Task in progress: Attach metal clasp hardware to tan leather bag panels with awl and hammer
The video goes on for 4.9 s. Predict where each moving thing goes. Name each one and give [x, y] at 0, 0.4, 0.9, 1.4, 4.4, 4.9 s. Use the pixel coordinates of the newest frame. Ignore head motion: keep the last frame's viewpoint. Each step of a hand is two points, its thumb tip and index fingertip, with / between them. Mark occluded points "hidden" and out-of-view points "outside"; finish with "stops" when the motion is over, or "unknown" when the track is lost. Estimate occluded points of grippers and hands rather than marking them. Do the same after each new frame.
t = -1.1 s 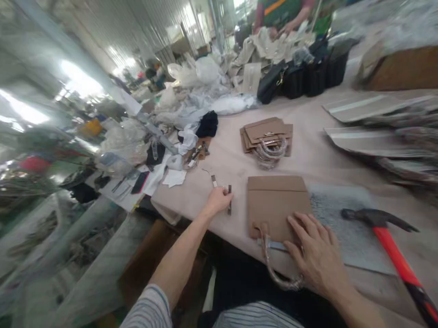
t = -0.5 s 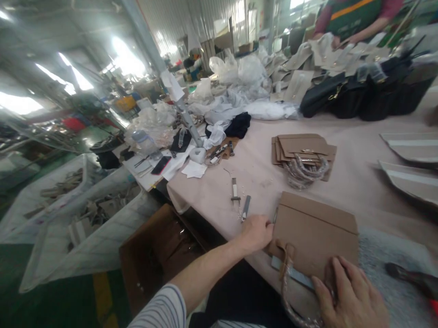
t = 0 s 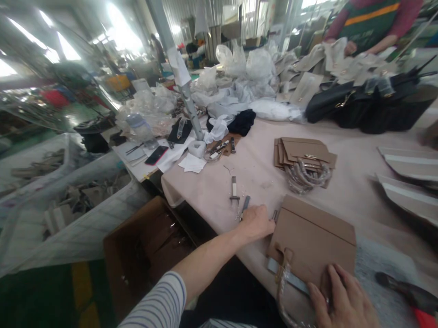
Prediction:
red-handled claw hammer: [424, 319] [424, 319] [424, 319] [424, 319] outside outside
thin dark metal punch: [275, 216] [262, 210] [266, 223] [306, 251] [308, 265] [314, 265]
left hand: [270, 220]/[264, 216] [265, 217]/[258, 211] [270, 223]/[269, 221] [321, 258]/[309, 255] [310, 270]/[311, 270] [312, 271]/[312, 273]
right hand: [314, 285]/[330, 261] [313, 284]/[329, 265] [316, 284]/[329, 268] [317, 286]/[330, 268] outside outside

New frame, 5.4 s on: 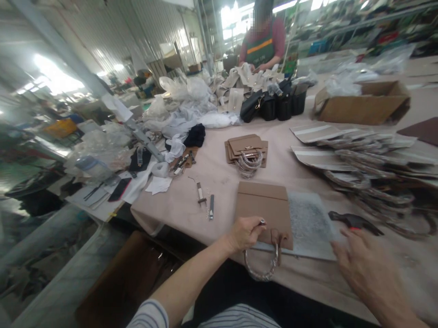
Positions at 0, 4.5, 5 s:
left hand: [263, 227]/[265, 228] [251, 183]/[255, 179] [258, 158]/[254, 155]

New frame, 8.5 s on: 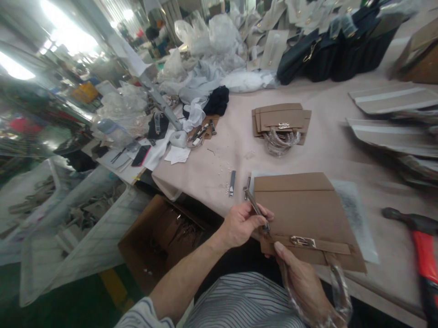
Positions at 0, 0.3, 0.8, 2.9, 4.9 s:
tan leather bag panel with clasp: [302, 219] [305, 220] [303, 219] [295, 212] [284, 190]
pronged metal awl tool: [255, 207] [247, 206] [238, 206] [222, 212] [262, 194]
left hand: [269, 218]/[266, 216] [261, 215]/[262, 214] [254, 212]/[258, 215] [239, 218]/[245, 219] [263, 201]/[265, 198]
right hand: [276, 243]/[272, 234] [275, 243]/[273, 238] [275, 247]/[274, 231] [266, 247]/[269, 224] unknown

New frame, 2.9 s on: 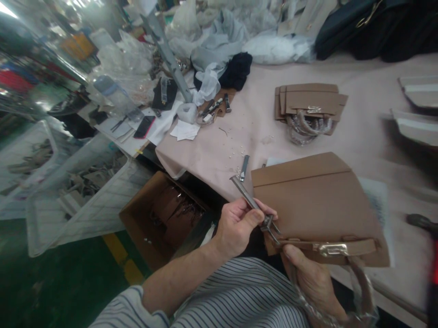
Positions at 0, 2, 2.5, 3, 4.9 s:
red-handled claw hammer: [432, 255] [432, 255] outside outside hidden
tan leather bag panel with clasp: [318, 208] [305, 183] stops
pronged metal awl tool: [250, 201] [281, 183] [283, 184] [287, 182] [289, 189]
left hand: [265, 210]/[267, 211] [282, 192]/[284, 189] [283, 193]/[285, 189] [284, 193]/[285, 192] [284, 195]/[284, 194]

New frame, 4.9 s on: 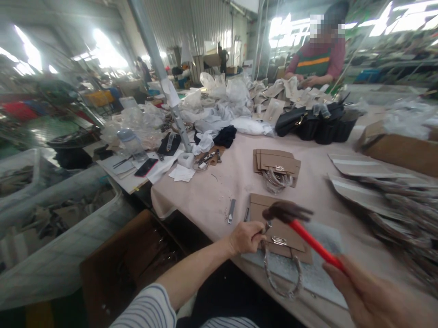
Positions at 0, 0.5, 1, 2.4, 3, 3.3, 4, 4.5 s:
pronged metal awl tool: [267, 229] [264, 227] [263, 225] [274, 226] [264, 223] [270, 221] [278, 218] [276, 213]
left hand: [263, 234]/[263, 234] [262, 234]/[264, 233] [263, 233]/[266, 226] [282, 230]/[282, 231] [275, 225]/[270, 230] [283, 224]/[276, 227] [289, 218]/[282, 223] [286, 216]/[284, 221]

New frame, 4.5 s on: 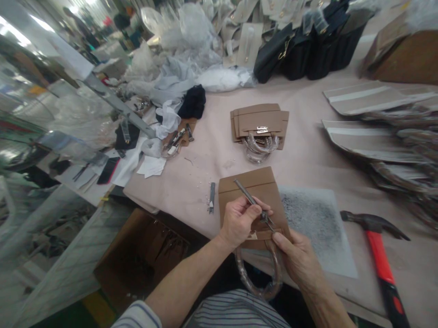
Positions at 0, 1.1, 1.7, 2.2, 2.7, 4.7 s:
red-handled claw hammer: [378, 253] [378, 253] [378, 253] [378, 253] [378, 253] [322, 261]
tan leather bag panel with clasp: [252, 206] [246, 206] [244, 210] [242, 210] [239, 209] [238, 208]
pronged metal awl tool: [252, 201] [254, 208] [250, 207] [254, 212] [262, 214] [269, 225]
left hand: [263, 205]/[264, 207] [263, 217]/[265, 214] [260, 216]/[261, 215] [261, 223]/[264, 220] [266, 224]/[264, 223] [268, 232]/[267, 233]
right hand: [274, 234]/[265, 225] [268, 243]/[267, 245] [264, 245]/[266, 253] [262, 244]/[266, 250] [264, 249]/[263, 243] [375, 318]/[378, 310]

